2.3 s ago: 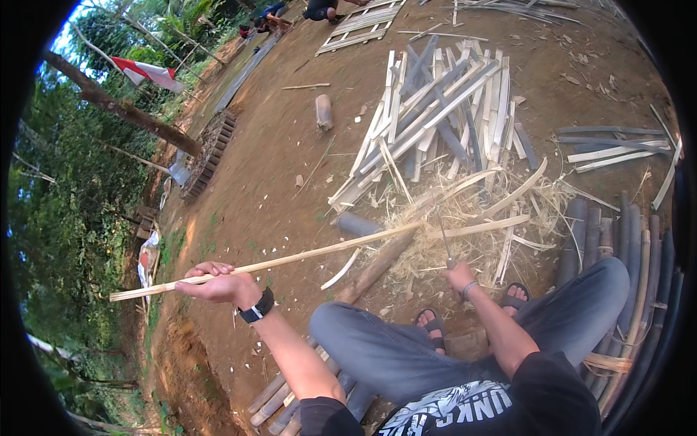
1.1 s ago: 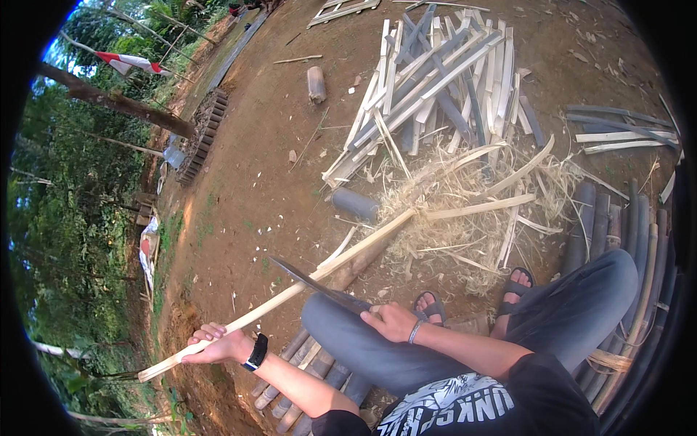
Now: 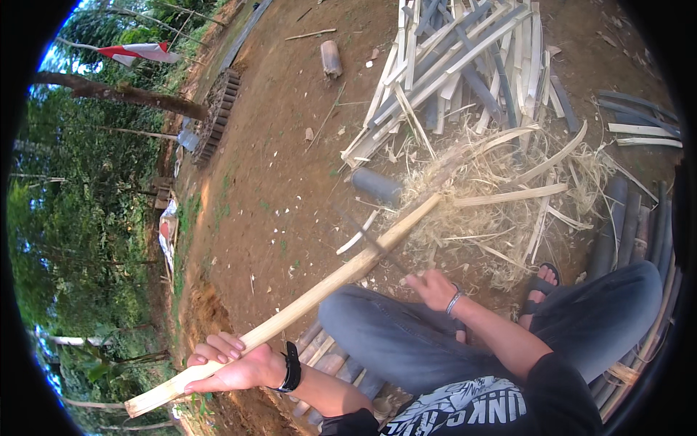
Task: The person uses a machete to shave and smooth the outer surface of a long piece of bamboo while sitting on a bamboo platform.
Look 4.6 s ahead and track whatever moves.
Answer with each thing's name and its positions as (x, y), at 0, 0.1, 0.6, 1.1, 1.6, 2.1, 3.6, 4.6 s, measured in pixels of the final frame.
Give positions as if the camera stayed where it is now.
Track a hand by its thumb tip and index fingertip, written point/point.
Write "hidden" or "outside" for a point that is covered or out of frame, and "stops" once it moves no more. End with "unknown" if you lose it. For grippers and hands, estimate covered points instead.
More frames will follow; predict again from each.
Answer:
long pale bamboo strip: (292, 312) (292, 315) (305, 315) (301, 310) (301, 301) (313, 288) (318, 280) (329, 268)
machete: (380, 250) (393, 228) (393, 227) (352, 256) (348, 266) (393, 231) (411, 224) (387, 229)
left hand: (186, 390)/(202, 358) (187, 395)/(204, 363) (196, 407)/(210, 373) (189, 395)/(203, 363) (179, 389)/(200, 358) (175, 381)/(197, 349) (167, 382)/(188, 345) (163, 373)/(187, 339)
right hand: (406, 279)/(427, 295) (418, 265)/(437, 287) (412, 267)/(426, 296) (386, 301)/(401, 315) (392, 294)/(412, 302) (415, 262)/(432, 286) (430, 254)/(440, 281) (402, 269)/(416, 292)

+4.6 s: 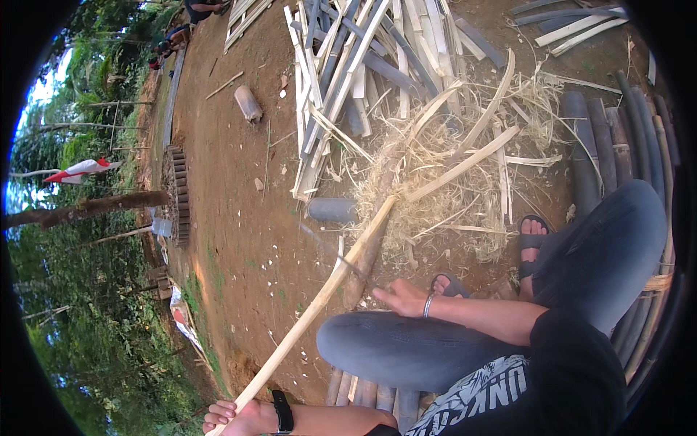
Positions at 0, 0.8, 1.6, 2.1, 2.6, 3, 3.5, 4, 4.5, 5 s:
long pale bamboo strip: (302, 324) (277, 350) (249, 342) (228, 330) (251, 336) (255, 331) (257, 328) (262, 322) (257, 320) (255, 329)
machete: (344, 262) (309, 309) (357, 253) (349, 258) (346, 240) (345, 245) (324, 264) (272, 330) (291, 295) (320, 265)
left hand: outside/(212, 423) (220, 435)/(224, 407) (206, 388)/(223, 363) (187, 360)/(200, 341) (203, 389)/(220, 364) (202, 389)/(216, 364) (201, 386)/(216, 363) (202, 388)/(219, 366) (200, 380)/(215, 356) (203, 387)/(224, 364)
right hand: (373, 293)/(399, 306) (360, 322)/(385, 321) (410, 267)/(414, 259) (398, 271)/(405, 261) (381, 261)/(403, 283) (379, 267)/(403, 286) (357, 292)/(383, 314) (336, 342)/(361, 346) (341, 319)/(373, 326) (351, 296)/(379, 314)

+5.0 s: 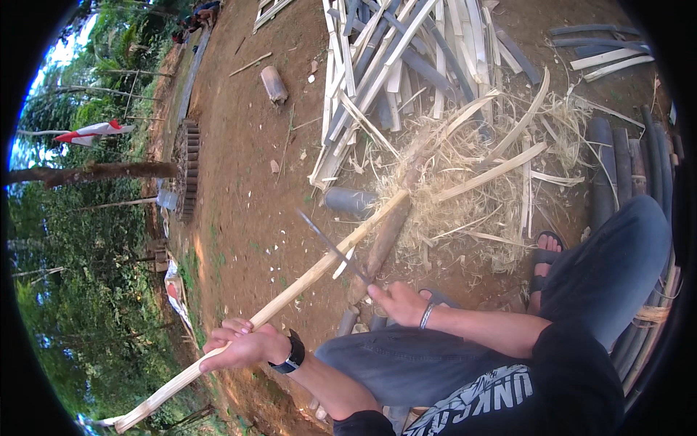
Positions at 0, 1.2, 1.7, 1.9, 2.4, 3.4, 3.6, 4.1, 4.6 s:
long pale bamboo strip: (266, 313) (269, 310) (273, 309) (275, 307) (278, 297) (286, 289) (286, 287) (288, 281) (296, 272)
machete: (339, 253) (317, 276) (376, 229) (324, 269) (325, 268) (389, 219) (325, 268) (378, 229) (394, 216)
left hand: (200, 372)/(225, 348) (201, 374)/(221, 346) (199, 372)/(222, 345) (200, 378)/(219, 350) (198, 365)/(220, 337) (188, 368)/(213, 343) (188, 363)/(213, 339) (185, 359)/(208, 334) (183, 355)/(207, 330)
right hand: (369, 289)/(393, 311) (372, 296)/(400, 308) (395, 265)/(422, 279) (370, 297)/(396, 309) (375, 286)/(403, 299) (411, 247)/(430, 263) (372, 291)/(400, 296) (399, 257)/(418, 277) (408, 244)/(423, 266)

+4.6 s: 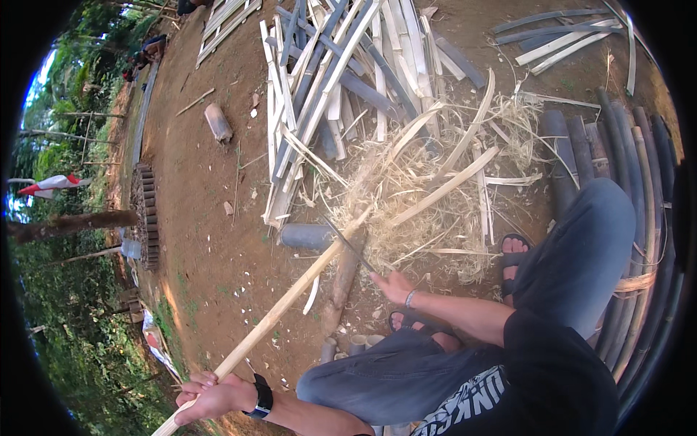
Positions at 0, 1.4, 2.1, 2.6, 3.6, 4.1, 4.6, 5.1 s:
long pale bamboo strip: (262, 328) (260, 323) (260, 323) (260, 322) (230, 361) (219, 369) (219, 378) (232, 384)
machete: (352, 249) (359, 250) (349, 264) (378, 235) (315, 282) (325, 277) (329, 269) (335, 267)
left hand: (177, 421)/(192, 395) (170, 416)/(187, 392) (170, 415)/(186, 391) (170, 413)/(186, 387) (181, 414)/(199, 390) (178, 408)/(197, 390) (184, 423)/(204, 394) outside/(216, 409)
right hand: (370, 275)/(390, 293) (375, 271)/(396, 288) (378, 275)/(397, 289) (390, 265)/(408, 283) (339, 308)/(363, 327) (344, 298)/(365, 319) (350, 301)/(373, 319) (358, 295)/(375, 318)

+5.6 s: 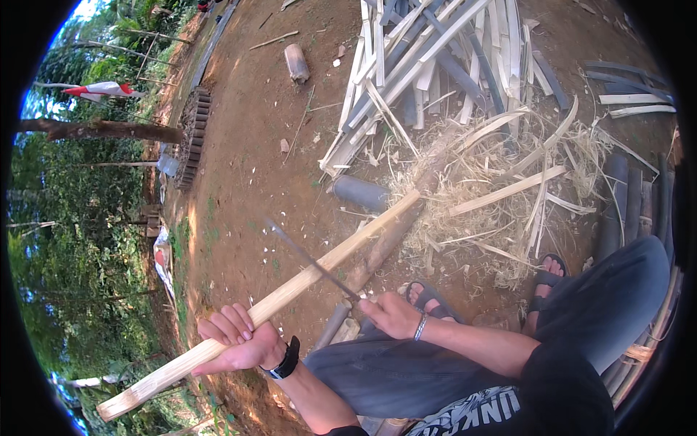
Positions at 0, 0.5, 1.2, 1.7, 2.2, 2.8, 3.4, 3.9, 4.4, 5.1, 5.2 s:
long pale bamboo strip: (267, 306) (265, 309) (272, 293) (281, 283) (286, 279) (290, 274) (286, 276) (267, 286) (244, 303) (251, 308) (254, 305)
machete: (319, 267) (346, 246) (358, 241) (395, 222) (377, 227) (388, 224) (407, 201) (425, 202) (334, 237) (384, 225) (361, 231)
left hand: (191, 374)/(226, 343) (188, 375)/(226, 344) (180, 363)/(216, 333) (177, 360)/(213, 331) unknown
right hand: (366, 298)/(389, 322) (385, 281)/(406, 302) (389, 275)/(409, 293) (406, 252)/(417, 278) (402, 256)/(419, 276) (412, 242)/(425, 265) (424, 227)/(431, 254) (432, 226)/(440, 253) (376, 267)/(393, 299) (399, 263)/(410, 294) (388, 273)/(400, 304)

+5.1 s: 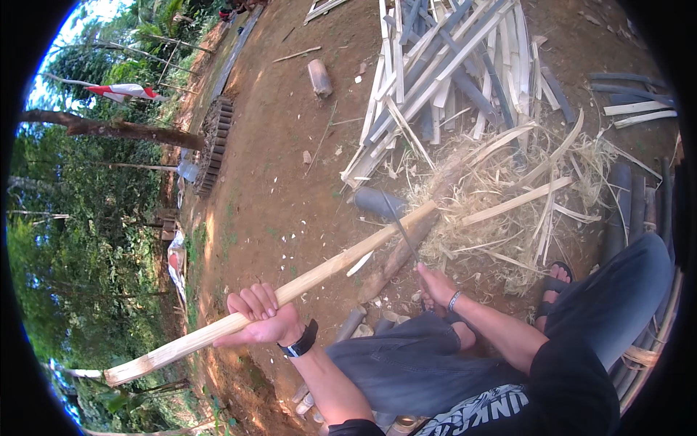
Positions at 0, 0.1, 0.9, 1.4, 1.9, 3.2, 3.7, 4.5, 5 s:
long pale bamboo strip: (279, 295) (282, 293) (291, 286) (296, 281) (294, 282) (237, 306) (256, 331) (276, 337) (213, 232)
machete: (402, 230) (381, 235) (390, 244) (429, 218) (392, 227) (376, 220) (371, 246) (371, 249) (382, 213)
left hand: (212, 343)/(249, 317) (212, 343)/(250, 316) (207, 340)/(245, 317) (204, 338)/(242, 313) (204, 336)/(242, 312) (218, 336)/(266, 300) (231, 363)/(280, 326) (238, 376)/(286, 337) (200, 255)/(258, 235)
right hand: (414, 266)/(424, 295) (404, 274)/(415, 304) (410, 272)/(422, 294) (433, 247)/(438, 274) (409, 245)/(416, 276) (425, 266)/(434, 296) (414, 290)/(426, 318) (412, 296)/(421, 328) (417, 251)/(420, 288)

